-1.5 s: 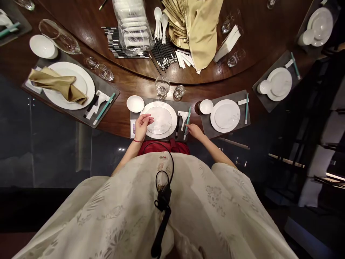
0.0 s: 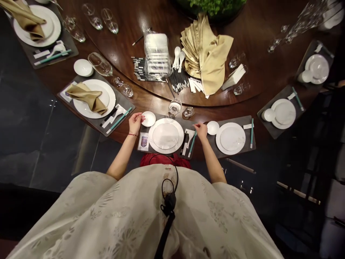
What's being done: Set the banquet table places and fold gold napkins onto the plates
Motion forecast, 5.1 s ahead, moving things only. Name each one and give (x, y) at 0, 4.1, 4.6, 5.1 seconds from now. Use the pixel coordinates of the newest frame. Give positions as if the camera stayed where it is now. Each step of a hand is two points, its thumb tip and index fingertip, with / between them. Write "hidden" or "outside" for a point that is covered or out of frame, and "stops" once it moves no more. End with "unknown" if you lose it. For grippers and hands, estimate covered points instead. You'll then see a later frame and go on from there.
gold cloth napkin: (216, 61) (292, 149) (253, 143) (268, 149)
left hand: (142, 114)/(142, 114) (272, 157)/(269, 153) (213, 161)/(212, 160) (257, 162)/(253, 158)
right hand: (195, 124)/(194, 125) outside (296, 161)/(295, 162) (328, 197)/(307, 192)

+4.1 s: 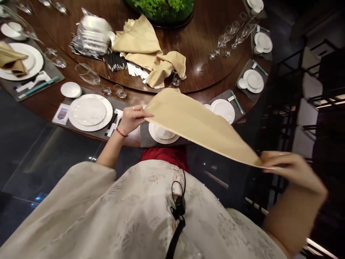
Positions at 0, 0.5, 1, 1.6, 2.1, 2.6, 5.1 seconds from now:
gold cloth napkin: (197, 126) (178, 127) (175, 124) (175, 125) (169, 124) stops
left hand: (151, 117)/(151, 115) (139, 143)/(140, 144) (154, 131)/(154, 129) (153, 130)/(155, 129) (152, 142)/(153, 141) (149, 135)/(148, 133) (150, 144)/(150, 138)
right hand: (264, 165)/(265, 169) (209, 144)/(210, 146) (190, 159)/(176, 156) (205, 220)/(188, 209) (196, 228)/(179, 216) (174, 119)/(175, 119) (204, 208)/(196, 191)

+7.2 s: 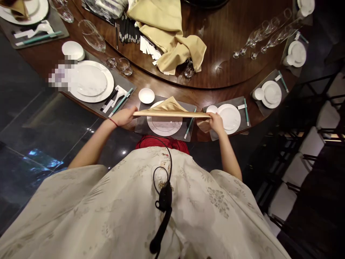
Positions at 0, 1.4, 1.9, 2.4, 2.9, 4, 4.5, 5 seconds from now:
gold cloth napkin: (171, 112) (162, 122) (163, 121) (162, 121) (162, 122) (187, 118) (171, 117) (171, 115)
left hand: (135, 116)/(136, 113) (127, 107)/(129, 107) (137, 109)/(137, 107) (140, 111)/(140, 106) (141, 111)/(142, 108) (170, 89)/(172, 88) (165, 141)/(164, 139) (162, 125)/(159, 124)
right hand: (211, 119)/(205, 115) (199, 122)/(197, 121) (192, 120)/(191, 118) (180, 118)/(179, 113) (184, 117)/(183, 114) (188, 149)/(185, 150) (162, 133)/(160, 135) (164, 135)/(161, 133)

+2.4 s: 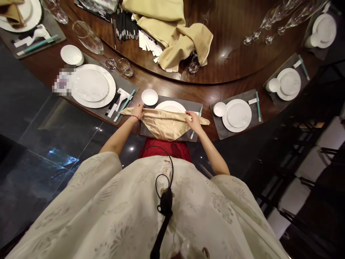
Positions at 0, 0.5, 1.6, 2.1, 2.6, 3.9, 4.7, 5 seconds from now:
gold cloth napkin: (167, 122) (167, 123) (193, 119) (176, 117) (176, 115) (176, 111) stops
left hand: (144, 112)/(144, 107) (146, 113)/(146, 109) (174, 87)/(176, 86) (171, 143)/(170, 140) (167, 126)/(164, 124) (164, 127)/(165, 126) (164, 120)/(164, 119) (164, 123)/(164, 119)
right hand: (186, 119)/(185, 113) (190, 117)/(188, 113) (196, 153)/(192, 154) (168, 135)/(166, 137) (169, 136)/(167, 134) (167, 127)/(167, 125) (167, 122)/(165, 122) (168, 126)/(166, 124)

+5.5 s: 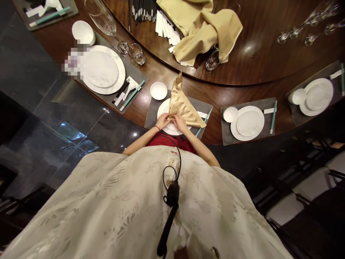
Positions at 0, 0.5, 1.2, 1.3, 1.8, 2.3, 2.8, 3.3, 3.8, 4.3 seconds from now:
gold cloth napkin: (182, 107) (183, 107) (182, 105) (182, 105) (182, 105) (181, 105) (180, 108) (180, 109) (180, 112) (181, 114)
left hand: (171, 120)/(172, 115) (169, 116)/(171, 115) (169, 115)/(170, 113) (169, 113)/(170, 111) (171, 118)/(169, 111) (168, 111)/(170, 110) (169, 114)/(169, 112) (171, 113)/(169, 114) (172, 112)/(172, 110) (172, 110)/(172, 109)
right hand: (173, 120)/(172, 117) (173, 123)/(170, 120) (173, 118)/(172, 114) (174, 118)/(172, 115) (173, 117)/(172, 114) (172, 116)/(172, 114) (174, 115)/(173, 114) (173, 114)/(173, 111) (175, 114)/(174, 109) (176, 114)/(175, 108)

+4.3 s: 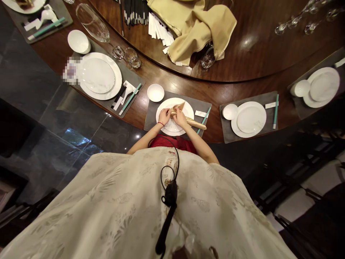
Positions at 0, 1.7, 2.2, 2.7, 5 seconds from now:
gold cloth napkin: (180, 114) (184, 124) (181, 124) (181, 131) (152, 118)
left hand: (171, 111)/(171, 110) (177, 134)/(180, 131) (177, 151)/(182, 138) unknown
right hand: (175, 114)/(173, 109) (178, 141)/(172, 142) (177, 145)/(179, 143) (176, 151)/(180, 148) (153, 136)/(153, 122)

